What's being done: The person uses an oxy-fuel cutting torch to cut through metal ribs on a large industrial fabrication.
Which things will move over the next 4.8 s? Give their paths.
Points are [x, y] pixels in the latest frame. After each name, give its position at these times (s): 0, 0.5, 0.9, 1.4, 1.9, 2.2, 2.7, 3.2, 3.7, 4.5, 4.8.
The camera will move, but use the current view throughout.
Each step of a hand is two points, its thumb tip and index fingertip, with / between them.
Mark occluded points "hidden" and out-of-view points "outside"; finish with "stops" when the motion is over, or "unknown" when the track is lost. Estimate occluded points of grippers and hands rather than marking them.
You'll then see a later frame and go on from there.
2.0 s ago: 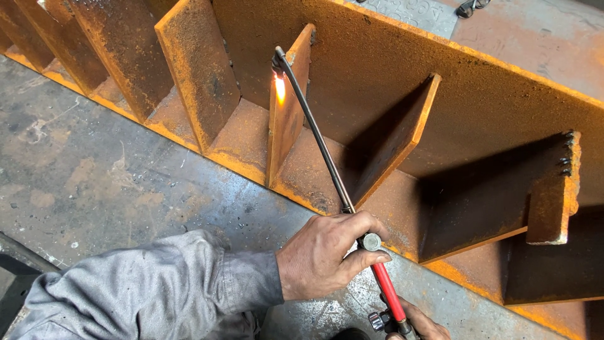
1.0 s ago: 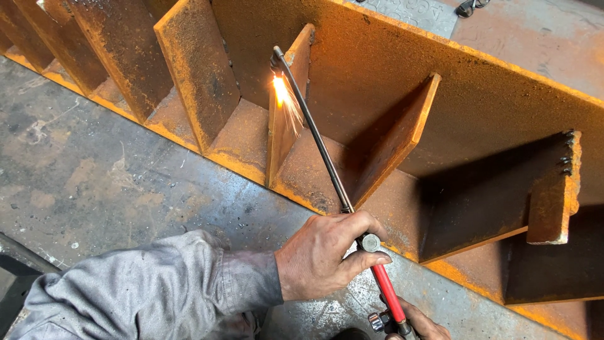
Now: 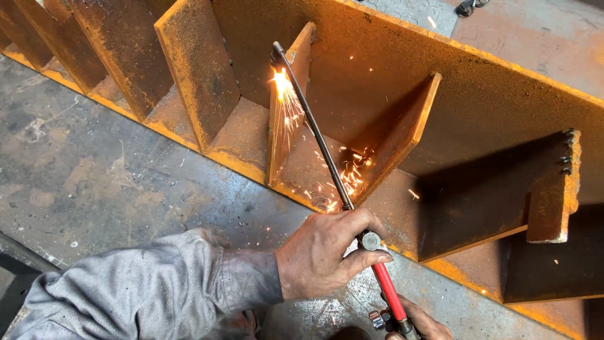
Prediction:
red-handled oxy-fuel cutting torch: [347, 205] [347, 204] [349, 202] [348, 202] [349, 201] [348, 199] [349, 198] [349, 196] stops
left hand: [385, 262]/[378, 237] [383, 261]/[376, 234] [383, 260]/[377, 232] [383, 260]/[375, 232] [382, 257]/[375, 228] [382, 257]/[374, 227] [382, 256]/[373, 227] [384, 254]/[372, 224] [382, 252]/[371, 222] stops

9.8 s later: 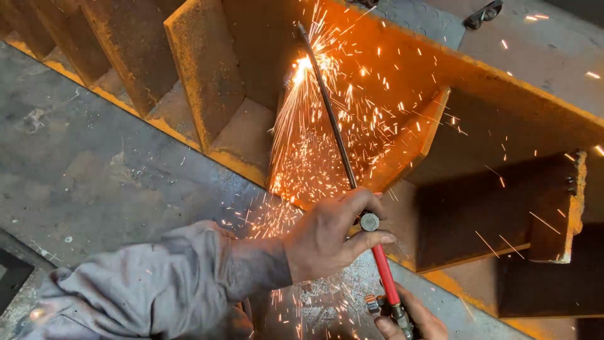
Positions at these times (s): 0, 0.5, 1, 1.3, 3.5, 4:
red-handled oxy-fuel cutting torch: [353, 185] [358, 185] [362, 186] [376, 193] [497, 332] [561, 338]
left hand: [389, 244]/[377, 217] [393, 243]/[380, 218] [400, 244]/[386, 220] [415, 248]/[401, 224] outside/[519, 331] outside
right hand: [379, 319]/[393, 284] [382, 321]/[395, 286] [388, 322]/[401, 288] [391, 329]/[406, 295] outside outside

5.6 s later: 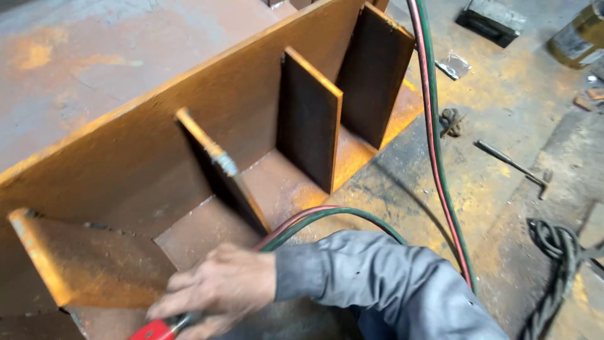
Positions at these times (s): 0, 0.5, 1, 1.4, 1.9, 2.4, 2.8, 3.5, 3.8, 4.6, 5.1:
red-handled oxy-fuel cutting torch: [151, 331] outside outside outside outside outside outside outside outside stops

